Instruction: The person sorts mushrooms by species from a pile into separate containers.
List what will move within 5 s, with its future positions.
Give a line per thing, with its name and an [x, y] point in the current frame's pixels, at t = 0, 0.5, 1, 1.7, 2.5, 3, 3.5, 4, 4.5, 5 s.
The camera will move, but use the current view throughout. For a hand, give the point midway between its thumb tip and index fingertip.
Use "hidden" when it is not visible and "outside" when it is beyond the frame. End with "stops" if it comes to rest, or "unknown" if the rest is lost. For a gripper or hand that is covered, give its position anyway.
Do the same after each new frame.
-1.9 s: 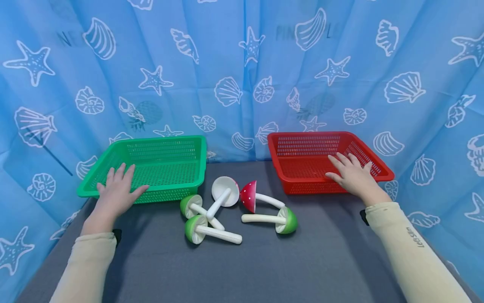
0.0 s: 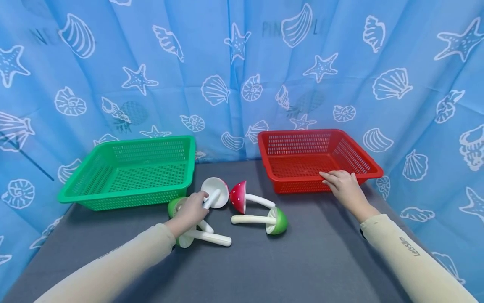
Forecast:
red-capped toy mushroom: [214, 196] [215, 195] [212, 195] [220, 165] [251, 153] [272, 147] [283, 144] [287, 146] [291, 151] [296, 166]
left hand: [212, 203] [214, 205] [214, 203] [223, 173] [256, 160] [276, 155] [289, 151] [293, 152] [296, 158] [296, 158]

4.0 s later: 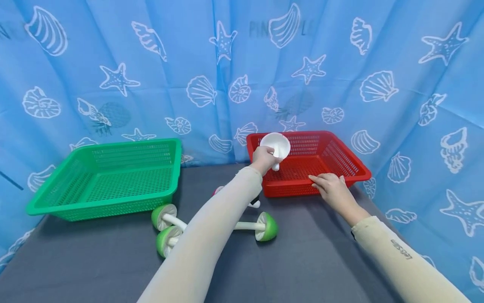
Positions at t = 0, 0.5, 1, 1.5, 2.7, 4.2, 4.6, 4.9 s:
red-capped toy mushroom: [276, 149] [280, 154] [287, 169] stops
red-capped toy mushroom: [219, 191] [219, 191] [219, 191] [219, 191] [219, 191] hidden [222, 190] [223, 175]
left hand: [282, 155] [286, 161] [285, 160] [273, 163] [249, 194] unknown

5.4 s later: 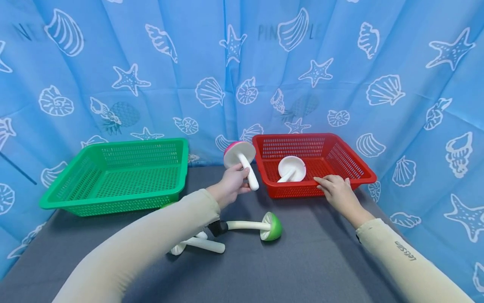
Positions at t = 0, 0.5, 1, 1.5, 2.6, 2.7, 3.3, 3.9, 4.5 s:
red-capped toy mushroom: [242, 159] [266, 149] [277, 140] [280, 147] [278, 168] stops
left hand: [253, 166] [275, 157] [286, 147] [292, 151] [278, 154] [276, 153] [230, 164] [187, 184] [156, 198]
right hand: [322, 184] [322, 184] [323, 183] [322, 184] [323, 184] [323, 184] [321, 178] [302, 179] [273, 193]

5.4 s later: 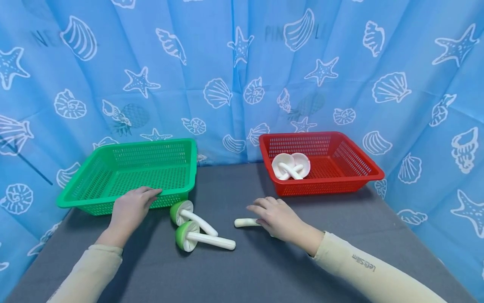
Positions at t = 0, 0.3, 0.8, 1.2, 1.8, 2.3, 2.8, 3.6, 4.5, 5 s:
green-capped toy mushroom: [253, 222] [270, 223] [266, 221] [251, 215] [253, 213] [252, 208] [256, 209] [240, 183] [196, 151] [181, 150]
right hand: [258, 215] [277, 209] [276, 214] [261, 201] [257, 224] [251, 213] [257, 213] [243, 184] [203, 152] [186, 151]

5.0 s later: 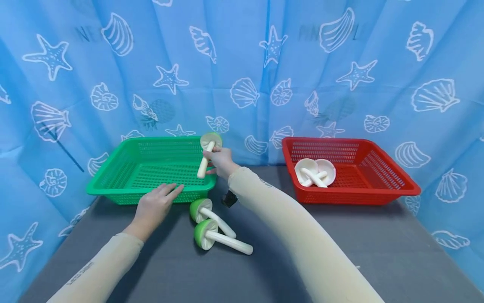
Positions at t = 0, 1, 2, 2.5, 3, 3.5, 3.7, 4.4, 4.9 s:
green-capped toy mushroom: [209, 150] [156, 181] stops
green-capped toy mushroom: [207, 214] [207, 214] [207, 214] [228, 205] [238, 184] [238, 177] [237, 174] [212, 156] [198, 161]
right hand: [210, 149] [224, 178] [217, 217] [236, 207] [246, 189] [245, 182] [242, 178] [217, 160] [207, 158]

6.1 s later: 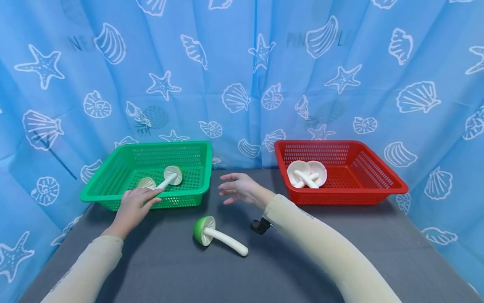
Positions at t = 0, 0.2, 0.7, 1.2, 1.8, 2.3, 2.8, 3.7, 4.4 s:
green-capped toy mushroom: [213, 233] [213, 233] [213, 233] [213, 233] [213, 233] [212, 235] [211, 239] [210, 204] [194, 165]
right hand: [225, 183] [228, 189] [231, 199] [233, 209] [229, 224] [224, 233] [221, 243] [217, 209] [201, 167]

